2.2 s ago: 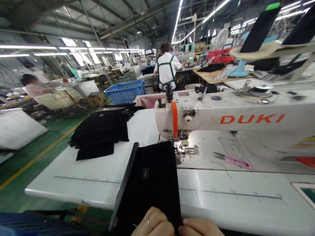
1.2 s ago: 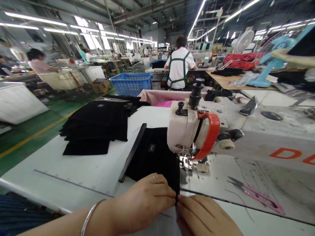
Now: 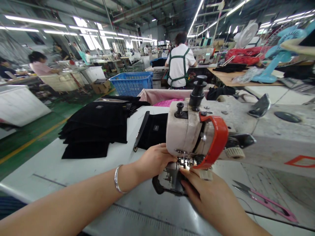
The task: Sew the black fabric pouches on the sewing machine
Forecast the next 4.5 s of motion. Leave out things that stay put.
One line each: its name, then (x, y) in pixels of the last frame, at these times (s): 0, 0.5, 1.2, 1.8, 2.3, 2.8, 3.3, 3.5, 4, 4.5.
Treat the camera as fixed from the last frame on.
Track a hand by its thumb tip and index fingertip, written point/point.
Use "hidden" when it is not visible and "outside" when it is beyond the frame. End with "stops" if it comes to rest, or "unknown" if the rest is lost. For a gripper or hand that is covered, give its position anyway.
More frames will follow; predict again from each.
black zippered fabric pouch: (154, 133) (132, 182) (142, 193) (143, 193) (146, 164) (148, 151) (147, 151) (147, 151) (148, 146) (148, 145)
left hand: (173, 157)/(178, 161) (167, 181)/(176, 171) (178, 203)/(183, 188) (177, 233)/(184, 217) (174, 204)/(182, 190) (175, 178)/(182, 170) (175, 174)/(180, 176) (176, 175)/(181, 178) (176, 166)/(177, 168) (174, 164)/(176, 169)
right hand: (189, 180)/(182, 173) (200, 176)/(194, 175) (193, 198)/(183, 203) (199, 209)/(189, 218) (196, 194)/(178, 188) (195, 183)/(182, 169) (191, 181)/(187, 179) (190, 181)/(182, 179) (193, 176)/(181, 169) (192, 176)/(181, 169)

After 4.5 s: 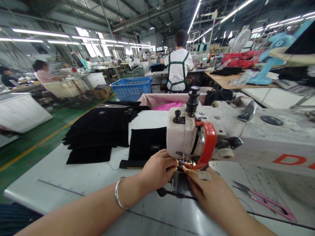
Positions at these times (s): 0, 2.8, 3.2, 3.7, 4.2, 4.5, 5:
black zippered fabric pouch: (100, 121) (133, 209) (140, 216) outside outside outside outside
left hand: (175, 166)/(177, 172) (142, 192)/(145, 171) (148, 174)/(147, 171) outside outside/(125, 234) outside/(104, 219) unknown
right hand: (193, 178)/(183, 171) (177, 222)/(170, 203) (186, 227)/(177, 215) outside outside outside outside

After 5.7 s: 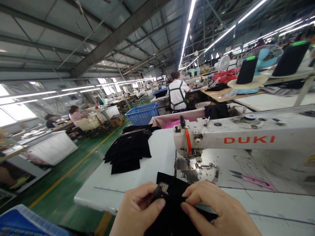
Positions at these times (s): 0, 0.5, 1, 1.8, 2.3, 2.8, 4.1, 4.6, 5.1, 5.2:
black zippered fabric pouch: (171, 210) (145, 215) (169, 184) (168, 180) (168, 181) (168, 179) (166, 179) (166, 176) (167, 172) (168, 172)
left hand: (167, 199)/(169, 198) (167, 191)/(167, 191) (184, 157)/(183, 156) (185, 172)/(191, 167) (186, 173)/(191, 168) (177, 198)/(192, 180) (192, 206)/(197, 190) (194, 201)/(198, 183) (193, 201)/(200, 197) (193, 202)/(201, 201)
right hand: (191, 204)/(190, 210) (183, 223)/(175, 218) (191, 177)/(184, 177) (196, 183)/(188, 179) (197, 182)/(187, 179) (210, 174)/(201, 172) (200, 211)/(196, 216) unknown

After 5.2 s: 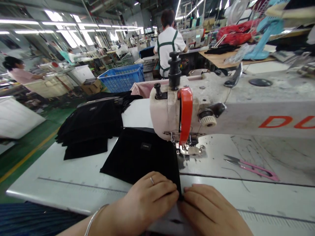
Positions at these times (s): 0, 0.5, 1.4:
black zippered fabric pouch: (142, 161) (142, 161) (144, 138)
left hand: (173, 203)/(184, 199) (171, 199)/(180, 201) (170, 163)/(176, 164)
right hand: (193, 213)/(180, 207) (190, 211)/(181, 207) (184, 171)/(174, 164)

